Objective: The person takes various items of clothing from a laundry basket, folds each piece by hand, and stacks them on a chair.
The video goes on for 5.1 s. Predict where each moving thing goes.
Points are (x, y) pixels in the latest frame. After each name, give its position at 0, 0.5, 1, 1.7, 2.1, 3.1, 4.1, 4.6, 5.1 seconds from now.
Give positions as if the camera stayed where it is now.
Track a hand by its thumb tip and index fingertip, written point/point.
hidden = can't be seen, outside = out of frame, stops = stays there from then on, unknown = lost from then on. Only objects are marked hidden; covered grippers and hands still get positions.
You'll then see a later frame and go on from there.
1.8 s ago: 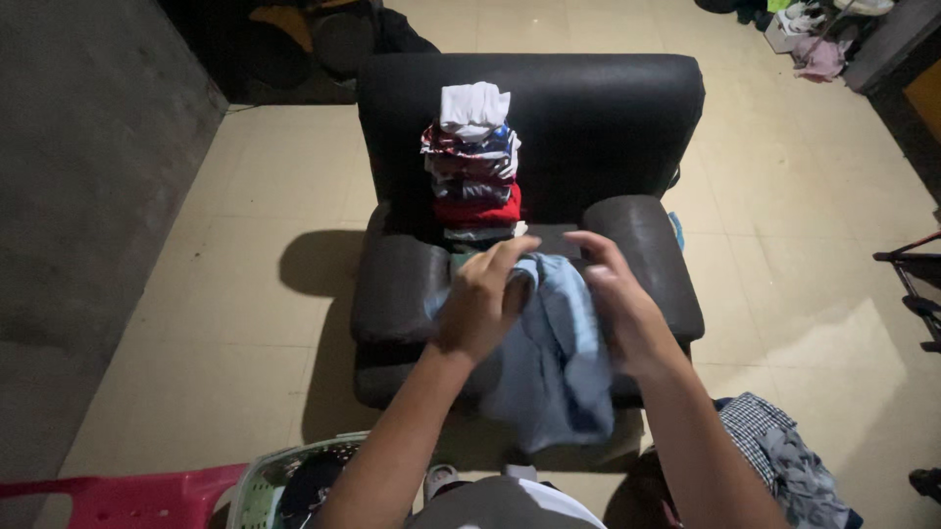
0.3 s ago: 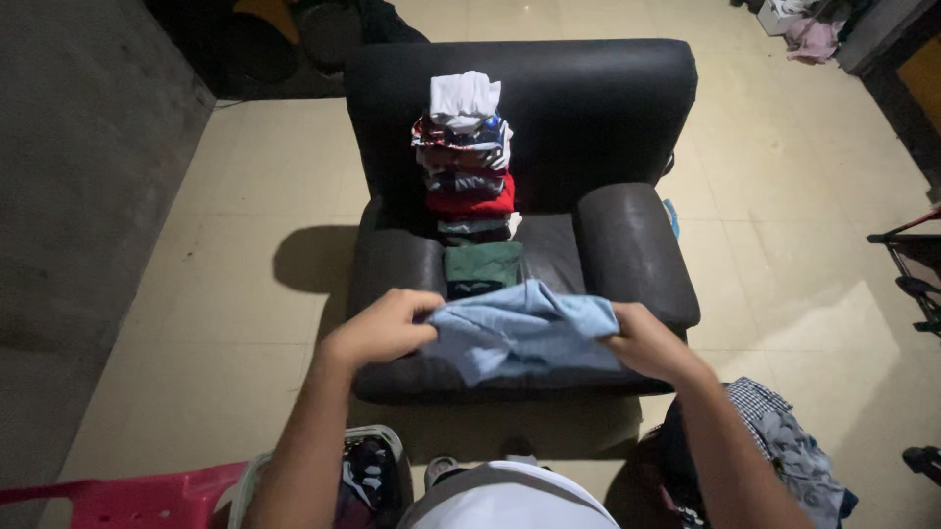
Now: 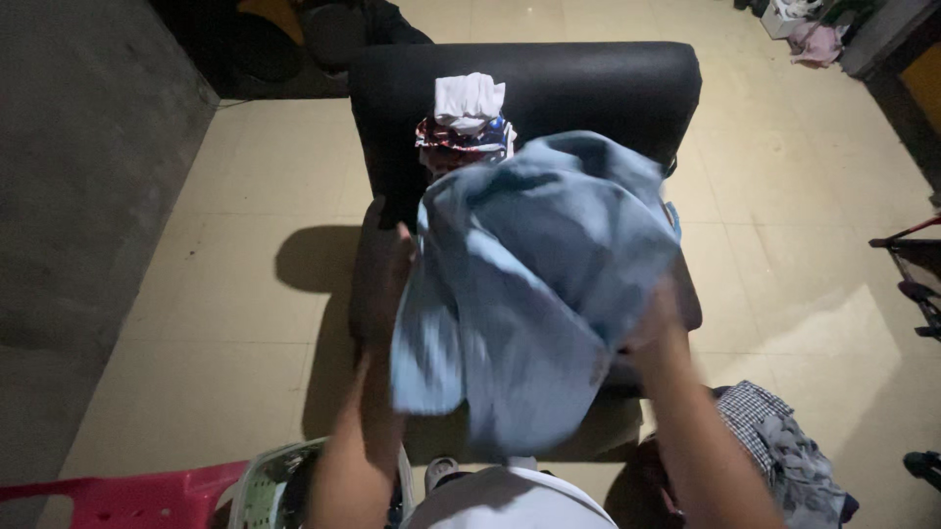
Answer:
light blue buttoned garment: (529, 279) (498, 337) (494, 333) (509, 358) (467, 345) (512, 396) (562, 408) (498, 348) (478, 263)
left hand: (439, 282)/(461, 264) (436, 319)/(464, 317) (482, 341)/(420, 297) (483, 350)/(495, 328) (454, 334)/(475, 336) (482, 368)/(484, 360) (553, 393)/(530, 347) (480, 332)/(452, 334) (457, 263)/(446, 261)
right hand: (633, 259)/(595, 261) (560, 346)/(557, 299) (548, 343)/(558, 283) (532, 303)/(523, 280) (549, 323)/(542, 317) (550, 328)/(518, 341) (574, 369)/(550, 356) (511, 328)/(515, 312) (494, 260)/(505, 251)

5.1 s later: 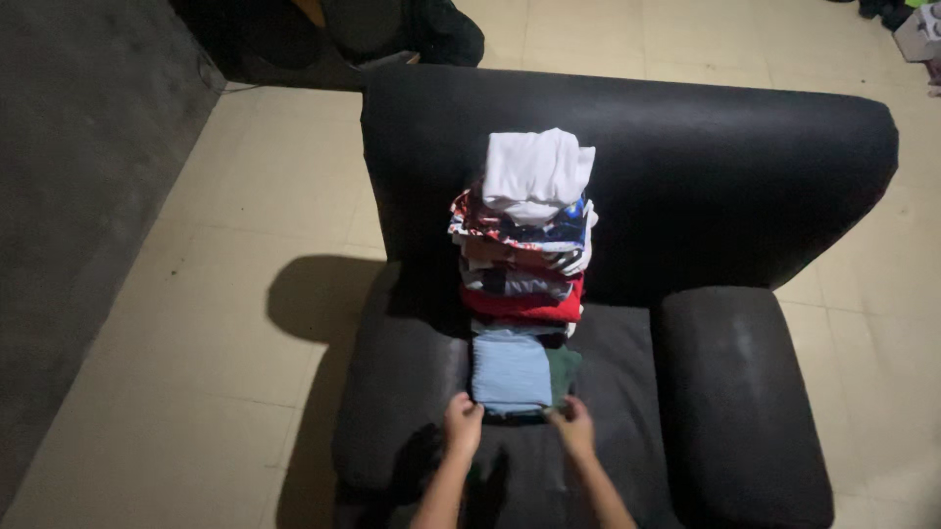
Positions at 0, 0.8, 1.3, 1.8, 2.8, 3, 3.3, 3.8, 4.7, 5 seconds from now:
left hand: (486, 400)/(470, 387) outside outside outside outside outside outside outside unknown
right hand: (539, 403)/(556, 386) outside outside outside outside outside outside outside outside outside

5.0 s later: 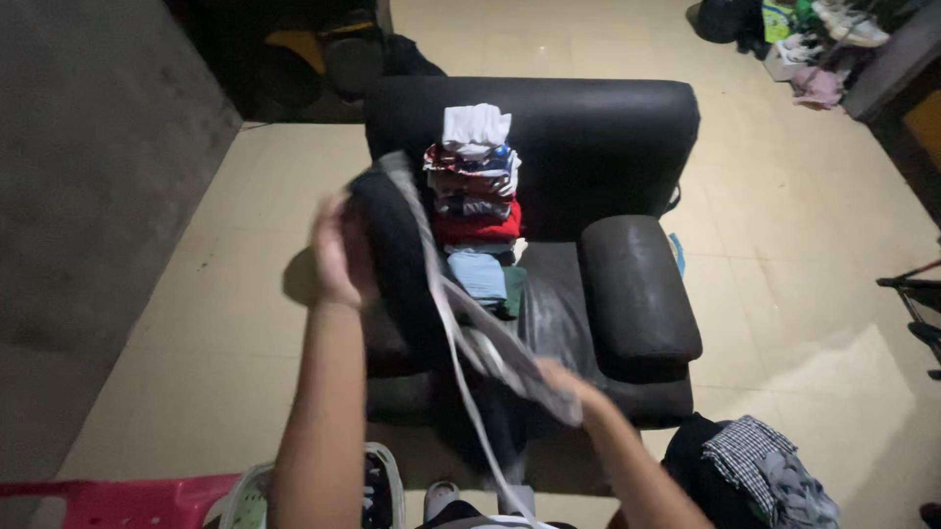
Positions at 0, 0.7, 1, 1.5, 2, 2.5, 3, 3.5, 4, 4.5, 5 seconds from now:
black polka-dot drawstring shorts: (453, 331) (540, 386) (514, 407) (532, 418) (524, 383) (533, 354) (592, 394) (525, 372) (586, 295) (543, 363) (527, 351)
left hand: (344, 219)/(377, 212) (507, 414)/(506, 380) (493, 398)/(502, 400) (514, 405)/(514, 401) (463, 341)/(476, 342) (522, 331)/(528, 338) (570, 387)/(561, 368) (414, 327)/(398, 294) (480, 365)/(480, 346) (503, 322)/(500, 342) (494, 323)/(481, 338)
right hand: (529, 367)/(518, 365) (569, 354)/(565, 359) (544, 405)/(539, 382) (545, 412)/(549, 398) (636, 382)/(628, 346) (545, 383)/(534, 372) (529, 371)/(523, 354) (660, 340)/(624, 331) (636, 314)/(636, 288) (576, 341)/(610, 302) (567, 366)/(553, 317)

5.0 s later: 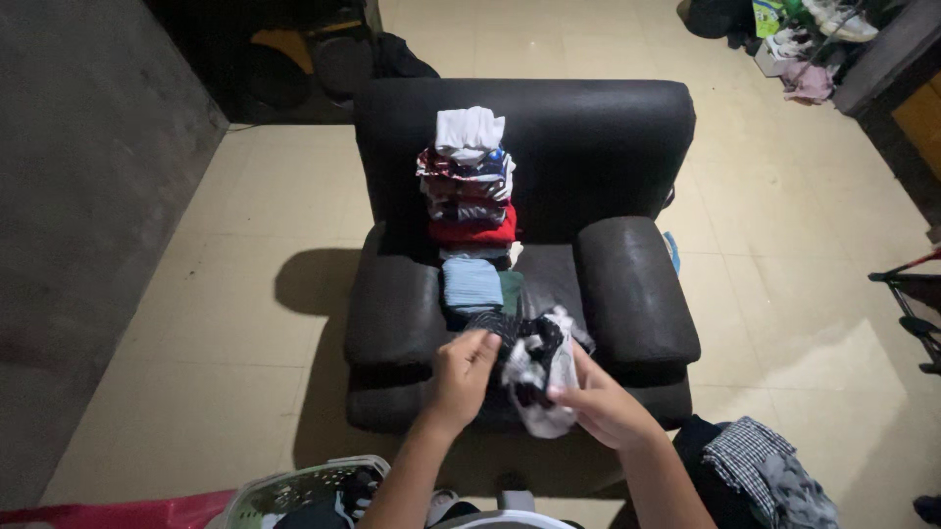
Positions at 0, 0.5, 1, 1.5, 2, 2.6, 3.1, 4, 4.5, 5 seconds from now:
black polka-dot drawstring shorts: (532, 367) (572, 352) (495, 339) (498, 375) (516, 350) (476, 351) (504, 310) (515, 343) (523, 326) (534, 359)
left hand: (497, 337)/(484, 352) (508, 412)/(501, 380) (463, 314)/(480, 292) (427, 318)/(442, 299) (499, 355)/(518, 313) (365, 290)/(365, 253) (406, 281)/(416, 254) (424, 314)/(431, 291) (397, 294)/(398, 278) (405, 326)/(413, 317)
right hand: (573, 382)/(557, 330) (622, 314)/(577, 285) (517, 359)/(518, 326) (544, 363)/(540, 350) (503, 378)/(497, 355) (599, 361)/(589, 349) (654, 346)/(647, 312) (652, 300)/(633, 300) (670, 281)/(651, 257) (686, 321)/(660, 294)

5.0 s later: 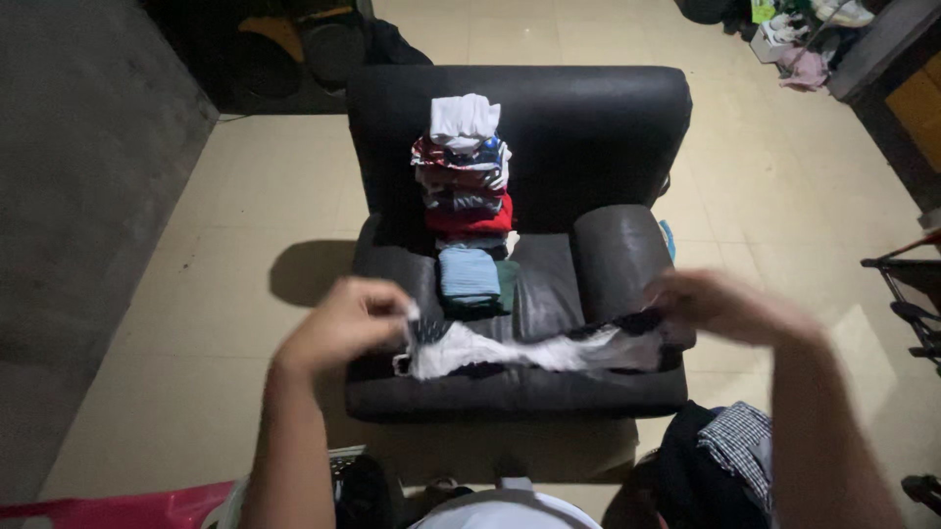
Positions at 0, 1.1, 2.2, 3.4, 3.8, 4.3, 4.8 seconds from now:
black polka-dot drawstring shorts: (529, 350) (511, 337) (531, 278) (558, 353) (529, 341) (452, 356) (539, 385)
left hand: (398, 320)/(405, 311) (394, 340)/(408, 338) (379, 263)/(370, 251) (470, 314)/(445, 296) (531, 372)/(520, 314) (454, 330)/(463, 332) (524, 351)/(555, 370)
right hand: (681, 309)/(655, 282) (642, 315)/(629, 311) (722, 276)/(734, 260) (617, 318)/(631, 286) (543, 325)/(539, 265) (567, 332)/(557, 324) (556, 374)/(519, 374)

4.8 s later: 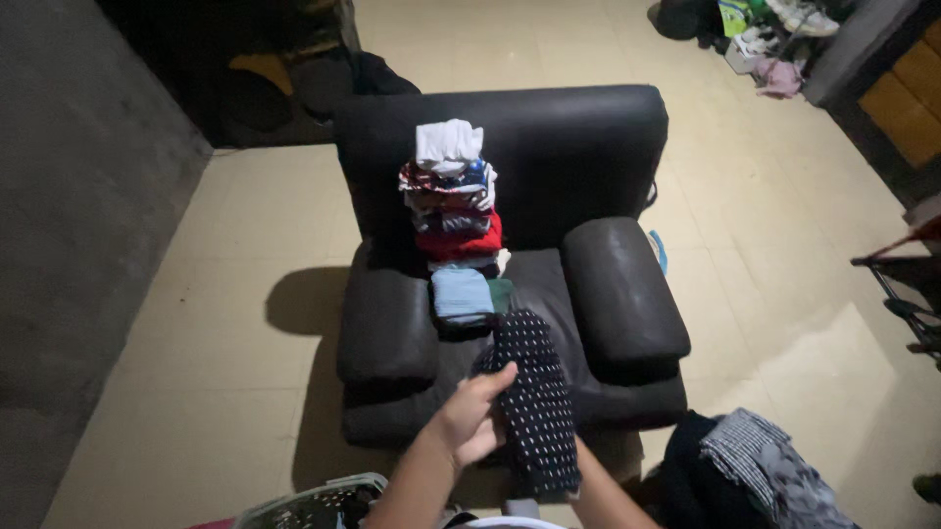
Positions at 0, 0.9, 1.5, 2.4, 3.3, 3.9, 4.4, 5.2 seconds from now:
black polka-dot drawstring shorts: (532, 397) (547, 377) (511, 352) (526, 336) (510, 372) (510, 354) (497, 346) (459, 283)
left hand: (513, 362)/(545, 380) (575, 377)/(540, 326) (495, 340)/(513, 345) (515, 339)/(487, 307) (479, 344)/(473, 329) (506, 365)/(514, 358) (456, 356)/(440, 371) (440, 318)/(435, 321)
right hand: (549, 385)/(514, 387) (579, 369)/(535, 332) (555, 322)/(550, 310) (543, 341)/(521, 334) (510, 362)/(511, 339) (574, 368)/(568, 357) (531, 333)/(527, 329) (483, 303)/(487, 304)

